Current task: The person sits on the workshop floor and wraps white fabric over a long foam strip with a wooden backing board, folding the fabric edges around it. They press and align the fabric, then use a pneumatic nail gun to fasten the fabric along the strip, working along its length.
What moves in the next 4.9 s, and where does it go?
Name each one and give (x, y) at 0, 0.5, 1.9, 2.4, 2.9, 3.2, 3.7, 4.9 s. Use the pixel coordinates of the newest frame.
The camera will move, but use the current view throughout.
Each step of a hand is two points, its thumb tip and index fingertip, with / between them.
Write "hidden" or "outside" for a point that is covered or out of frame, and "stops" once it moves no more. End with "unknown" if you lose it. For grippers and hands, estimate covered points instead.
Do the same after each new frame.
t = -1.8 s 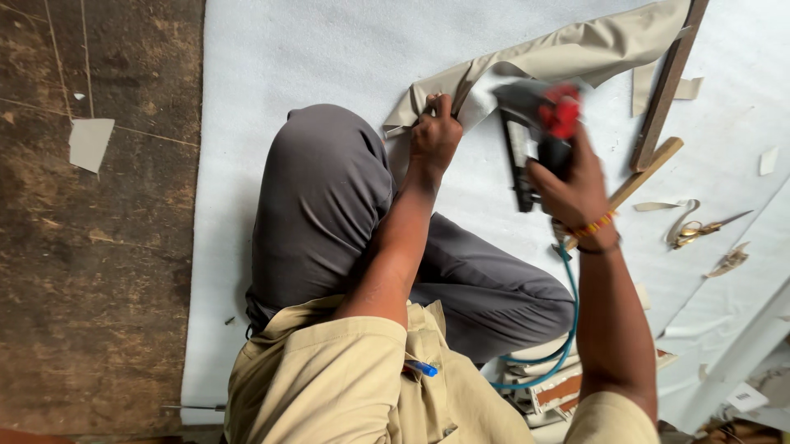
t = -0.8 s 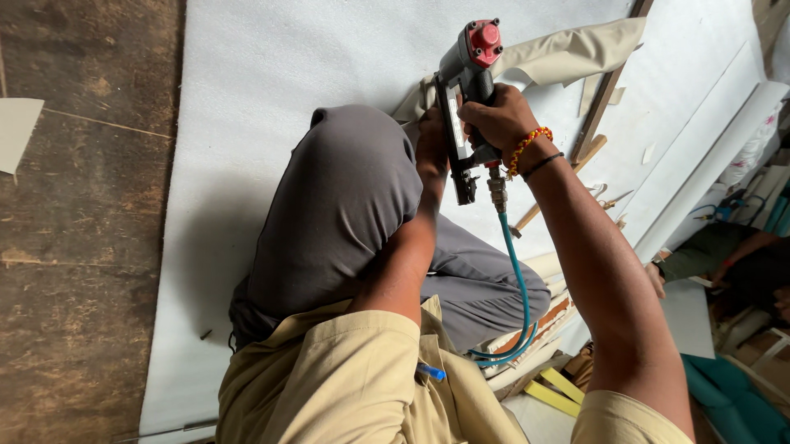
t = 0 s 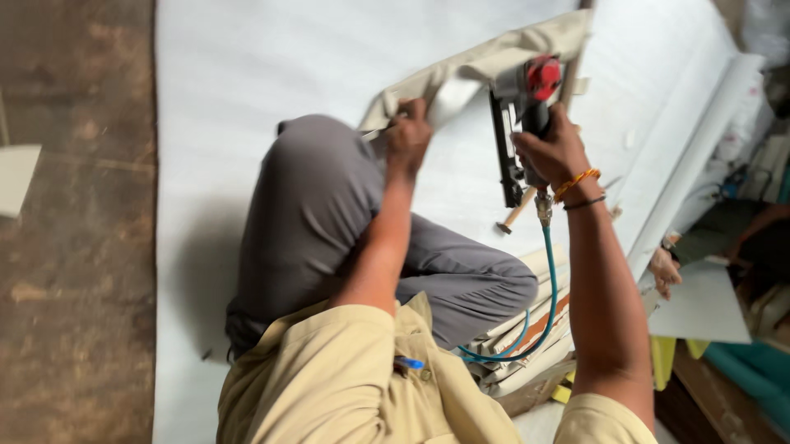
wooden-backed foam strip with cream fabric: (475, 68) (469, 64) (408, 32) (471, 93) (560, 173) (548, 109) (489, 103) (470, 101)
gray and red pneumatic nail gun: (527, 117) (516, 183) (498, 192) stops
left hand: (406, 98)/(400, 86) (418, 111)/(411, 99) outside (342, 13)/(333, 17) (490, 167)/(522, 130) (496, 144)/(509, 108) (458, 137)/(446, 98) (457, 141)/(464, 157)
right hand: (514, 133)/(533, 114) (490, 195)/(515, 173) (412, 89)/(421, 91) (487, 148)/(504, 138) (614, 168)/(615, 162) (640, 183)/(653, 188) (527, 139)/(524, 122) (406, 113)/(429, 80)

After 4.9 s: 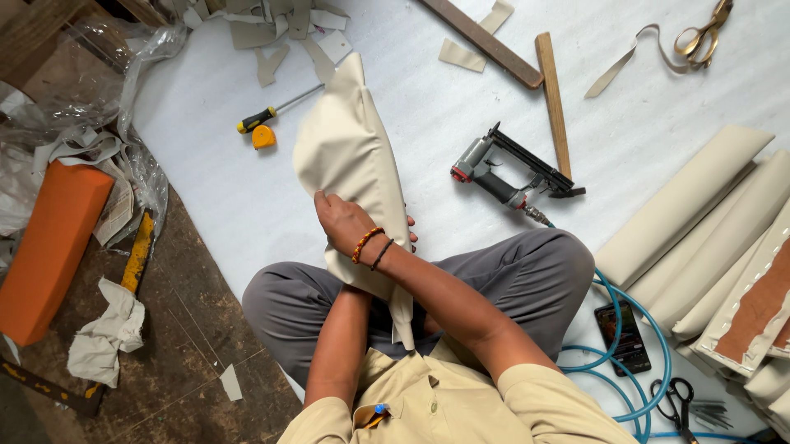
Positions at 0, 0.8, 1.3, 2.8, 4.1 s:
wooden-backed foam strip with cream fabric: (360, 173) (399, 158) (392, 164) (388, 161) (374, 185)
left hand: (363, 210)/(398, 205) (389, 191)/(363, 166) (404, 202)/(374, 167) (405, 171)/(377, 115) (381, 163)/(378, 116)
right hand: (335, 220)/(323, 194) (424, 142)/(429, 135) (389, 103)/(388, 127) (396, 103)/(383, 118) (378, 103)/(376, 127)

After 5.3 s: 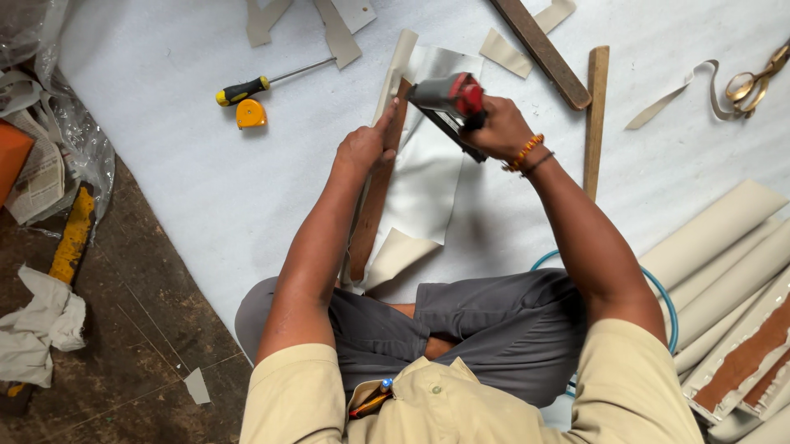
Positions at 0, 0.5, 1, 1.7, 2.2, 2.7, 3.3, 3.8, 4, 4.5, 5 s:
gray and red pneumatic nail gun: (452, 106) (424, 103) (505, 108) (512, 130) (512, 130) (512, 130) (512, 130) (511, 127) (509, 125) (428, 116) (412, 112)
left hand: (391, 156)/(395, 99) (390, 156)/(388, 109) (397, 154)/(402, 95) (400, 196)/(379, 127) (406, 187)/(380, 120) (400, 191)/(382, 112) (390, 179)/(392, 119) (382, 173)/(389, 113) (383, 172)/(385, 109) (383, 172)/(386, 114) (384, 169)/(381, 116)
right hand: (463, 129)/(465, 114) (442, 127)/(449, 117) (501, 135)/(500, 120) (410, 107)/(402, 136) (405, 112)/(392, 130) (409, 120)/(397, 136) (397, 116)/(390, 129) (487, 144)/(516, 135) (486, 161)/(505, 140) (438, 138)/(440, 122) (433, 136)/(432, 119)

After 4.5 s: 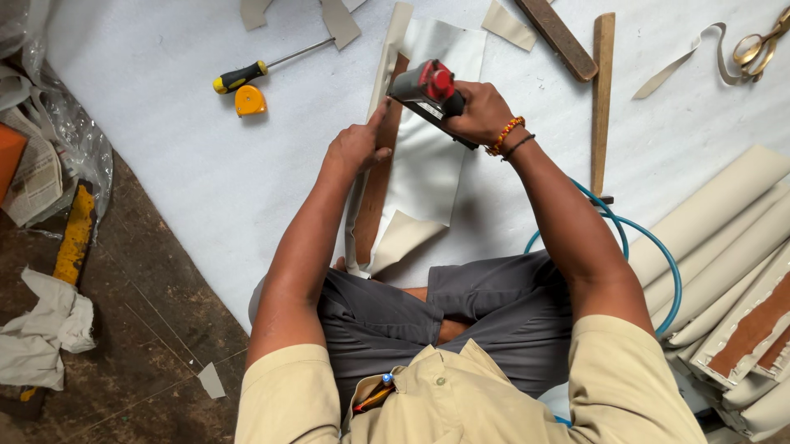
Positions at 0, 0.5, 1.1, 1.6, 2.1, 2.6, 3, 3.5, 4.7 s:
gray and red pneumatic nail gun: (432, 94) (415, 90) (527, 104) (527, 104) (527, 104) (527, 104) (527, 104) (524, 100) (470, 119)
left hand: (387, 156)/(387, 96) (387, 153)/(382, 99) (388, 152)/(383, 88) (381, 140)/(352, 96) (394, 179)/(372, 111) (396, 177)/(384, 111) (382, 173)/(380, 112) (380, 165)/(374, 101) (379, 162)/(369, 99)
right hand: (443, 117)/(444, 100) (438, 115)/(436, 97) (476, 130)/(473, 113) (383, 89)/(383, 122) (397, 101)/(389, 125) (403, 107)/(393, 128) (391, 100)/(383, 123) (494, 134)/(517, 116) (487, 142)/(495, 121)

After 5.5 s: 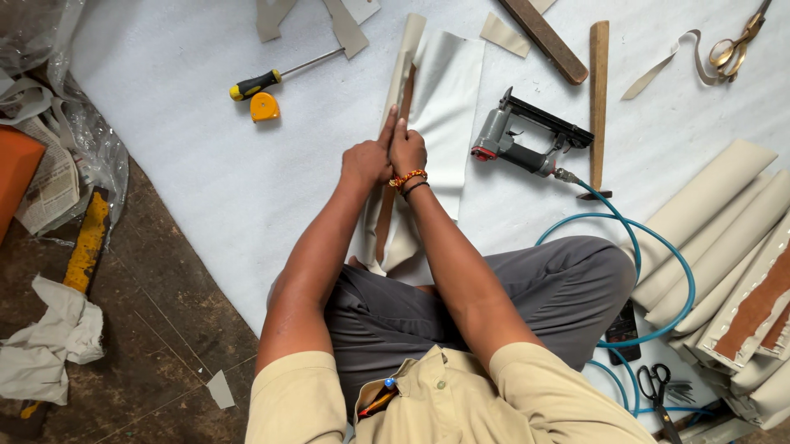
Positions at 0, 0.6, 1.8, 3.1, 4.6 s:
left hand: (383, 165)/(391, 103) (397, 190)/(394, 110) (392, 194)/(380, 122) (382, 175)/(377, 121) (386, 175)/(384, 120)
right hand: (401, 109)/(391, 139) (407, 108)/(397, 137) (407, 113)/(397, 138) (506, 166)/(519, 148) (513, 156)/(509, 148)

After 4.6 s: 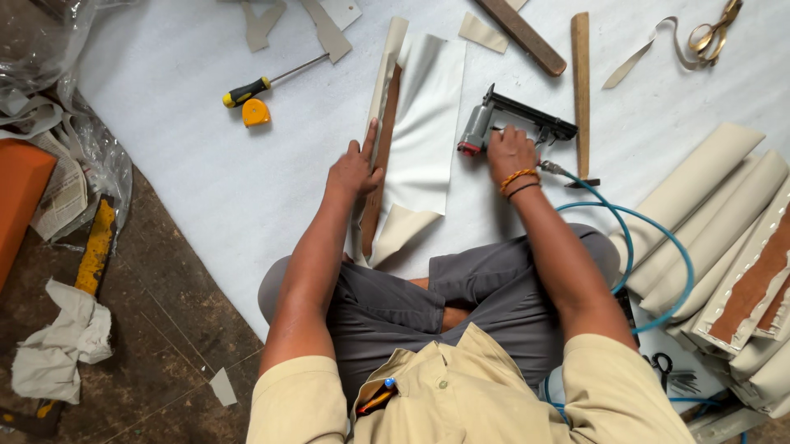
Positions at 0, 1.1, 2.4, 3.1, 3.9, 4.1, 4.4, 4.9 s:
wooden-backed foam strip with cream fabric: (390, 148) (387, 116) (382, 105) (383, 113) (392, 122) (393, 122) (389, 121) (390, 113)
gray and red pneumatic nail gun: (512, 125) (512, 130) (512, 130) (512, 130) (509, 127) (510, 127) (444, 127) (406, 135)
left hand: (377, 174)/(372, 121) (387, 183)/(358, 140) (346, 135)/(364, 116) (372, 144)/(366, 120) (378, 147)/(366, 118) (378, 147)/(367, 117) stops
right hand: (499, 150)/(496, 142) (390, 150)/(378, 123) (366, 193)/(374, 117) (378, 193)/(376, 126) (491, 168)/(510, 144) (500, 161)/(508, 149) (463, 148)/(456, 126) (431, 151)/(424, 139)

